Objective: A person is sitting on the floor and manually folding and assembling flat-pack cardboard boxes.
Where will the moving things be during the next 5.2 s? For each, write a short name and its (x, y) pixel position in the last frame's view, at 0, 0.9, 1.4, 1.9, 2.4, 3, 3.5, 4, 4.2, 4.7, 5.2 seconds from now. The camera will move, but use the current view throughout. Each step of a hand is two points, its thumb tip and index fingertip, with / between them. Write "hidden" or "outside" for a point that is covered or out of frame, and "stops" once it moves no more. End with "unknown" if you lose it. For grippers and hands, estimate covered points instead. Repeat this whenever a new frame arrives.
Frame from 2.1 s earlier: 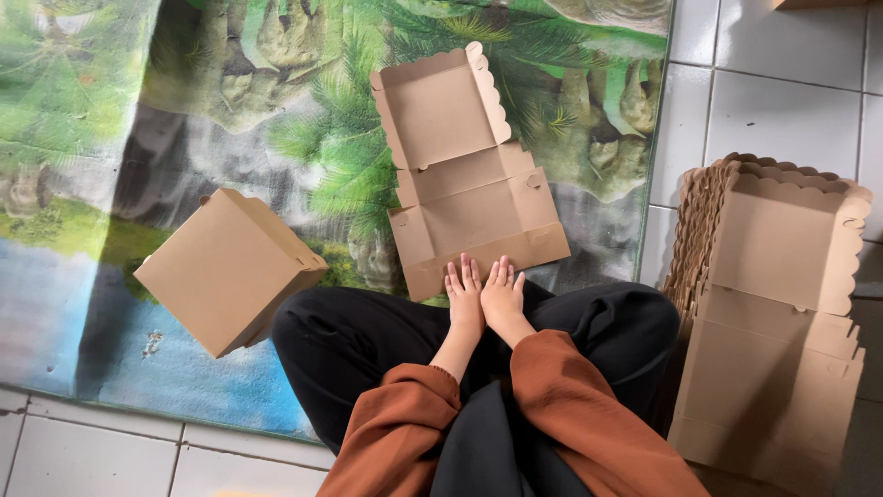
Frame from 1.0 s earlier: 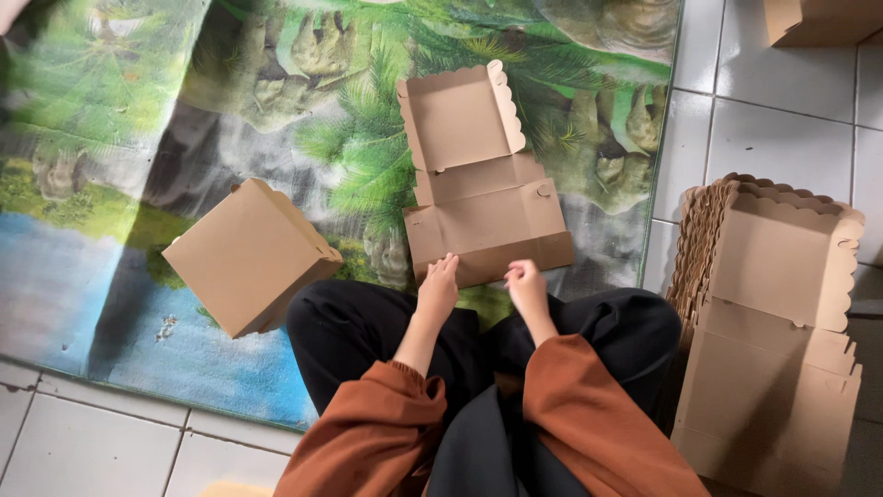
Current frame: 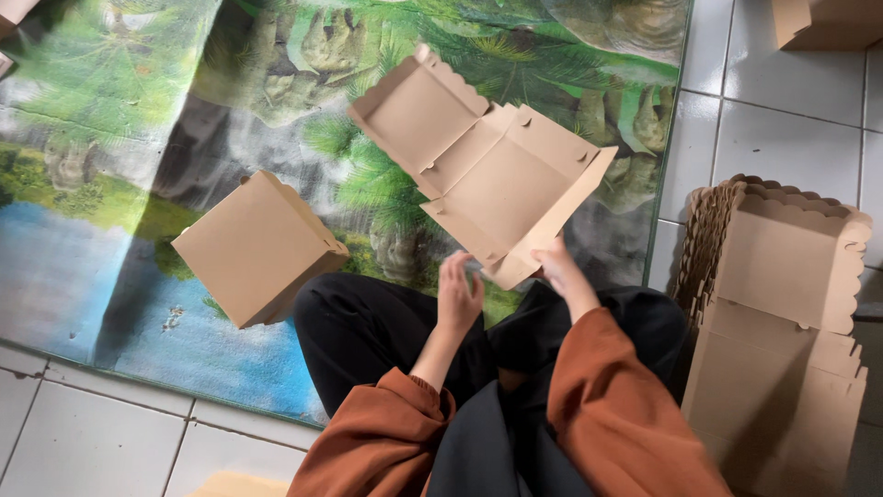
brown cardboard box blank with scalloped lid: (476, 163) (467, 198) (466, 195) (467, 195) (466, 195) (465, 195) (465, 196) (465, 196) (466, 193) (504, 207) (502, 211)
left hand: (473, 279)/(472, 258) (458, 283)/(470, 258) (458, 279)/(466, 258) (472, 267)/(485, 242) (474, 277)/(484, 243) (469, 286)/(483, 243) (473, 278)/(484, 243) (474, 284)/(483, 245) (471, 278)/(483, 244) (457, 263)/(478, 253) (465, 272)/(479, 250)
right hand: (529, 253)/(549, 225) (536, 259)/(533, 259) (507, 264)/(494, 230) (509, 274)/(491, 240) (512, 273)/(499, 243) (554, 254)/(536, 242) (565, 264)/(549, 235) (546, 272)/(543, 237) (523, 229)/(521, 216) (537, 236)/(534, 224) (518, 285)/(503, 286)

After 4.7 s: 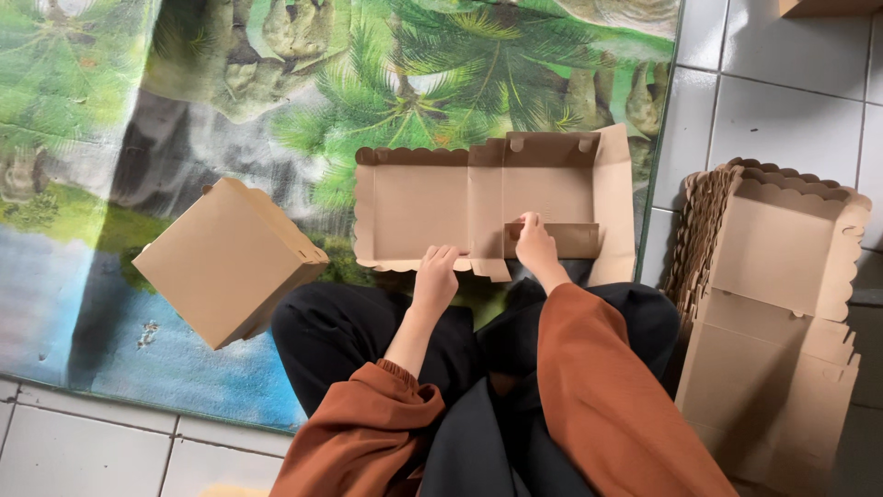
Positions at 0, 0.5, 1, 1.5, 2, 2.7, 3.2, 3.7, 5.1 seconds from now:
brown cardboard box blank with scalloped lid: (490, 206) (489, 209) (489, 207) (489, 204) (490, 206) (491, 208) (510, 192) (522, 187) (515, 185)
left hand: (443, 268)/(465, 257) (452, 275)/(465, 252) (453, 270)/(464, 253) (463, 276)/(473, 258) (480, 288)/(475, 257) (466, 284)/(477, 256) (462, 293)/(474, 266) (437, 311)/(433, 285) (462, 302)/(462, 280)
right hand: (526, 234)/(523, 221) (507, 291)/(491, 293) (489, 286)/(471, 245) (487, 291)/(479, 246) (501, 289)/(494, 250) (497, 298)/(486, 260) (519, 286)/(522, 239) (497, 296)/(482, 297) (478, 295)/(464, 267)

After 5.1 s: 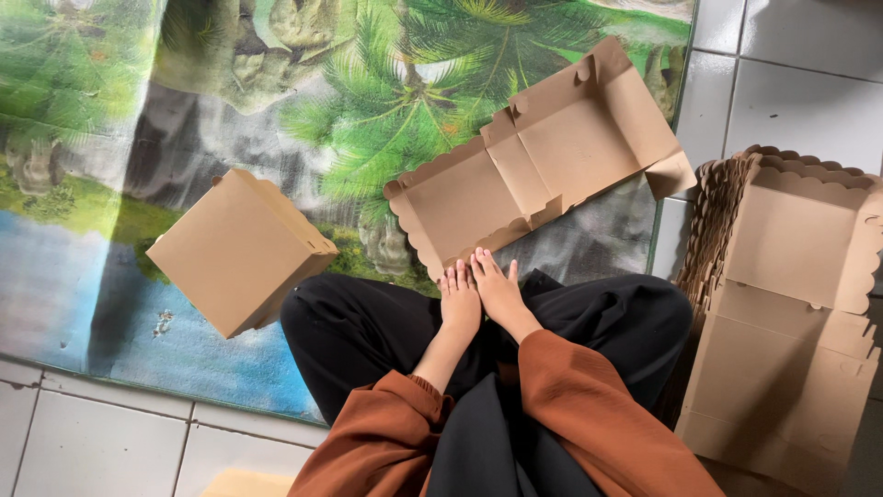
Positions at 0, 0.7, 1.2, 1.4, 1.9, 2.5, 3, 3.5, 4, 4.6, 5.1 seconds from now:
brown cardboard box blank with scalloped lid: (524, 171) (525, 172) (526, 171) (526, 171) (522, 173) (527, 171) (506, 163) (465, 149) stops
left hand: (469, 290)/(470, 268) (485, 297)/(467, 268) (477, 296)/(468, 268) (470, 299)/(468, 267) (467, 284)/(468, 260) (464, 273)/(453, 256) (481, 280)/(481, 276) (485, 282)/(495, 263) (482, 288)/(499, 267) stops
right hand: (486, 283)/(472, 254) (526, 263)/(522, 229) (504, 273)/(496, 248) (498, 277)/(488, 251) (486, 292)/(470, 265) (495, 271)/(491, 262) (475, 280)/(500, 246) (522, 233)/(525, 222) (527, 276)/(524, 259) (516, 281)/(514, 267) (511, 280)/(510, 259)

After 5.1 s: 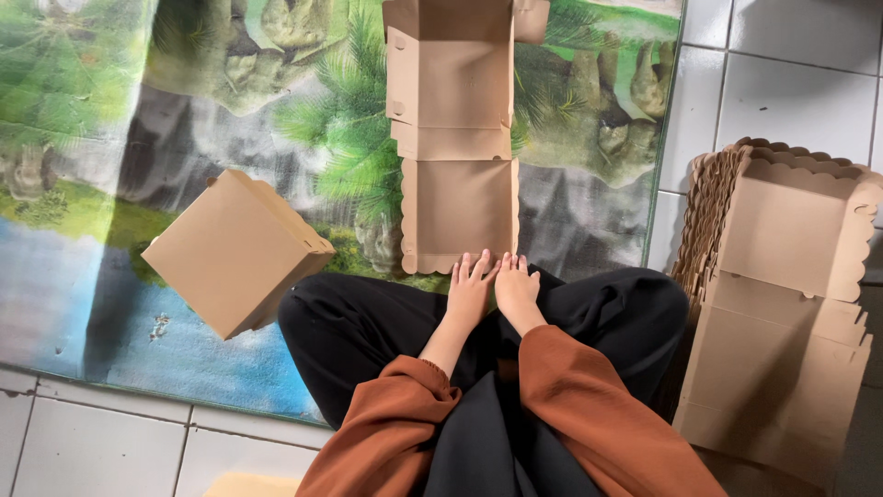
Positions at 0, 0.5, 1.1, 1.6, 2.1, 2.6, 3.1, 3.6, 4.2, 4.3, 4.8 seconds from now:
left hand: (483, 282)/(502, 263) (427, 263)/(426, 234) (441, 293)/(429, 260) (444, 288)/(433, 260) (433, 280)/(432, 265) (457, 254)/(445, 252) (455, 248)/(428, 231) (458, 248)/(429, 232) (457, 247)/(433, 235) (457, 247)/(434, 236) (447, 247)/(440, 247)
right hand: (508, 276)/(507, 255) (511, 288)/(506, 260) (508, 294)/(507, 262) (507, 275)/(504, 269) (499, 257)/(498, 260) (510, 243)/(513, 240) (481, 290)/(453, 253) (507, 280)/(478, 246) (526, 275)/(511, 242) (524, 278)/(511, 242) (508, 260)/(501, 242)

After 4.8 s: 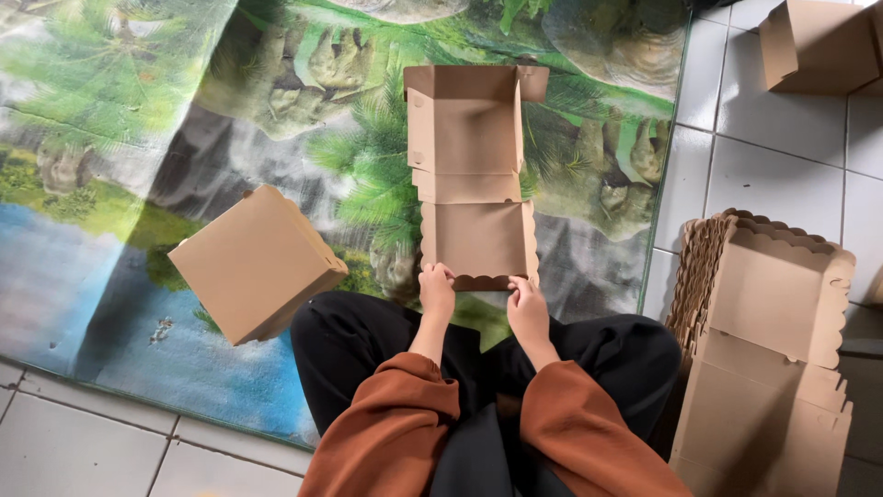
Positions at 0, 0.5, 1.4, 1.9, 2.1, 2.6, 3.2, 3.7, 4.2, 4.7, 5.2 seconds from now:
brown cardboard box blank with scalloped lid: (472, 184) (473, 191) (469, 238) (466, 237) (467, 236) (465, 236) (464, 239) (463, 239) (468, 237) (495, 241) (494, 242)
left hand: (456, 280)/(450, 279) (498, 312)/(499, 309) (474, 297)/(487, 279) (473, 295)/(483, 273) (474, 290)/(483, 272) (481, 288)/(494, 267) (478, 305)/(492, 270) (475, 309)/(490, 270) (477, 303)/(494, 270) (469, 288)/(482, 272) (465, 287)/(475, 271)
right hand: (514, 297)/(509, 279) (504, 292)/(530, 278) (582, 268)/(593, 242) (503, 313)/(496, 307) (507, 300)/(499, 280) (510, 310)/(497, 270) (543, 309)/(535, 278) (555, 306)/(558, 283) (517, 270)/(518, 259) (531, 282)/(531, 282) (496, 301)/(495, 285)

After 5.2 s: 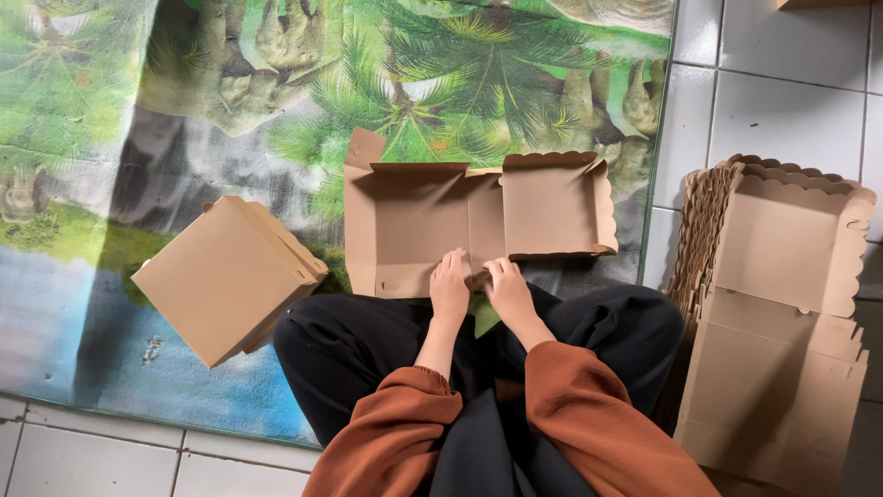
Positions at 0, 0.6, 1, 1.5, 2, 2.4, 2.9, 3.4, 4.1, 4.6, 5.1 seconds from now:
brown cardboard box blank with scalloped lid: (480, 221) (480, 216) (481, 216) (480, 215) (482, 211) (523, 193) (519, 191) (518, 186) (517, 187) (519, 190) (486, 181)
left hand: (454, 273)/(463, 254) (457, 265)/(464, 255) (473, 272)/(480, 253) (473, 278)/(482, 254) (467, 277)/(481, 251) (431, 284)/(429, 258) (425, 292)/(415, 264) (436, 282)/(436, 253) (448, 288)/(447, 248) (442, 268)/(430, 251) (478, 292)/(480, 282)
right hand: (488, 284)/(485, 267) (487, 264)/(495, 266) (490, 263)/(481, 249) (495, 288)/(490, 253) (491, 270)/(493, 242) (535, 257)/(542, 223) (480, 292)/(466, 280) (483, 278)/(457, 238) (522, 265)/(501, 231) (500, 264)/(507, 252) (468, 279)/(504, 244)

